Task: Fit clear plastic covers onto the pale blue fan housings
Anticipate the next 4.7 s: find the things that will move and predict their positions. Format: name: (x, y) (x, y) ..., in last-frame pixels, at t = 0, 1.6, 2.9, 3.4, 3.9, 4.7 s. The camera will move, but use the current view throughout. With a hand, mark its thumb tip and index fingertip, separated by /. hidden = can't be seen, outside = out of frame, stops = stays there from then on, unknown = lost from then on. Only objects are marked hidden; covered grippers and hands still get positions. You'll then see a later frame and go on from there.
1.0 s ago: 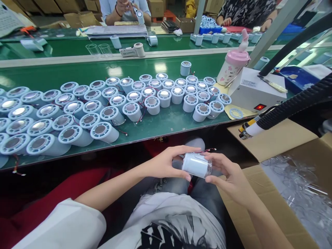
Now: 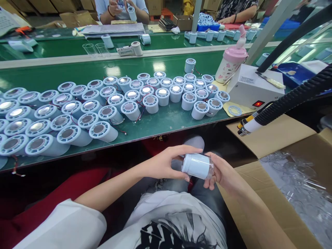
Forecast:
pale blue fan housing: (196, 165) (201, 165) hidden (136, 59) stops
clear plastic cover: (202, 167) (205, 166) hidden (138, 62) stops
pale blue fan housing: (150, 104) (150, 104) (150, 104) (141, 105) (162, 127) (189, 160)
clear plastic cover: hidden hidden hidden hidden (246, 162) (200, 165)
right hand: (209, 153)/(200, 161) (212, 175)/(203, 157) unknown

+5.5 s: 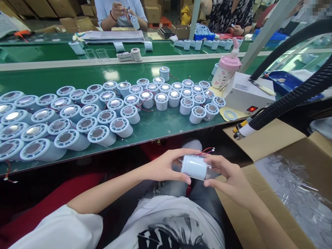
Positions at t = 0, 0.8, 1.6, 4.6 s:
pale blue fan housing: (194, 167) (196, 169) (195, 168) (174, 74)
clear plastic cover: (201, 168) (202, 170) (203, 169) (174, 76)
pale blue fan housing: hidden hidden (146, 118) (172, 140)
left hand: (192, 186)/(202, 153) (191, 188)/(204, 156) (192, 184)/(202, 158) (174, 141)/(175, 136)
right hand: (203, 181)/(204, 163) (207, 166)/(204, 161) (206, 154)/(198, 177) (234, 175)/(226, 159)

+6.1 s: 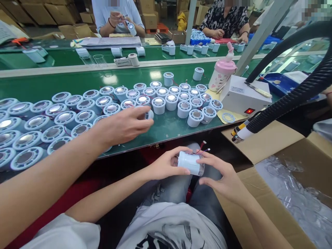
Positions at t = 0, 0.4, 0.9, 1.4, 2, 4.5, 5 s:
pale blue fan housing: (189, 163) (191, 170) (194, 175) (194, 175) (193, 167) (163, 73) (163, 73)
clear plastic cover: (196, 165) (198, 171) (201, 176) (202, 177) (200, 168) (163, 75) (163, 75)
pale blue fan housing: (149, 115) (149, 115) (149, 115) (149, 115) (149, 115) (168, 146) (179, 174)
clear plastic cover: hidden hidden hidden hidden hidden (214, 171) (194, 158)
left hand: (191, 175)/(195, 153) (189, 189)/(198, 156) (189, 195)/(201, 160) (188, 196)/(202, 161) (192, 183)/(198, 155) (166, 139)/(173, 139) (188, 168)/(194, 168)
right hand: (199, 178)/(197, 164) (202, 182)/(200, 165) (206, 180)/(202, 165) (208, 164)/(200, 169) (206, 169)/(200, 162) (220, 181)/(210, 166) (198, 168)/(186, 157)

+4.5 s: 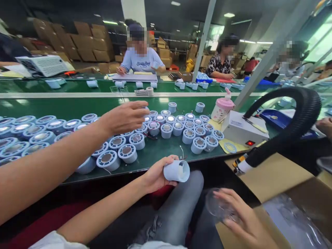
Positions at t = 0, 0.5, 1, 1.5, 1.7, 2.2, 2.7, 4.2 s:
pale blue fan housing: (177, 171) (185, 201) (190, 193) (196, 193) (196, 195) (197, 198) (197, 199) (234, 203)
clear plastic cover: (220, 205) (199, 187) (199, 201) (202, 196) (203, 198) (203, 201) (204, 203) (250, 217)
left hand: (174, 163)/(180, 164) (193, 196)/(199, 197) (195, 213)/(198, 184) (196, 209)/(202, 182) (195, 209)/(202, 181) (192, 220)/(205, 185) (192, 223)/(205, 186) (227, 219)/(240, 207)
right hand: (227, 218)/(216, 198) (203, 199)/(192, 185) (203, 195)/(205, 211) (206, 208)/(202, 191) (207, 214)/(203, 193) (208, 213)/(206, 190) (209, 198)/(205, 193) (258, 206)/(244, 202)

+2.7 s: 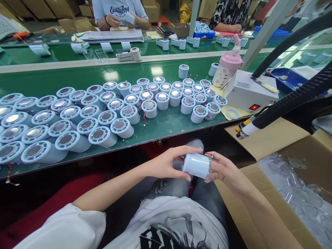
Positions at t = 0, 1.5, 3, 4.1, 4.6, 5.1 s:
pale blue fan housing: (197, 165) (242, 164) (227, 170) hidden (153, 60) (173, 71)
clear plastic cover: (203, 167) (250, 173) (227, 173) hidden hidden (173, 73)
left hand: (192, 184)/(204, 152) (224, 177)/(238, 166) (217, 183)/(221, 158) unknown
right hand: (208, 162)/(203, 158) (254, 164)/(239, 161) (222, 196)/(230, 168) (269, 157)/(269, 156) unknown

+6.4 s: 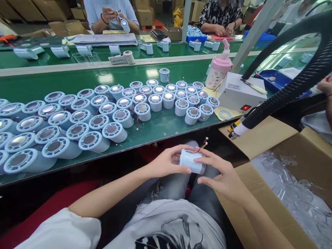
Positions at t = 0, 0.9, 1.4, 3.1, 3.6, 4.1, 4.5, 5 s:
pale blue fan housing: (191, 161) (194, 169) (195, 171) (21, 114) (13, 119) stops
clear plastic cover: (197, 163) (200, 170) (201, 173) (30, 115) (23, 120) stops
pale blue fan housing: (142, 111) (142, 111) (142, 111) (142, 111) (140, 116) (148, 132) (165, 170) (175, 161)
clear plastic cover: hidden hidden hidden hidden hidden (197, 171) (182, 152) (183, 166)
left hand: (192, 174)/(197, 150) (189, 190)/(202, 155) (188, 191)/(203, 158) (44, 115)/(25, 102) (131, 116)/(147, 120) (139, 116)/(150, 135) (172, 154)/(171, 166) (177, 178)/(181, 153)
right hand: (199, 176)/(195, 162) (206, 172)/(202, 160) (208, 159)/(200, 167) unknown

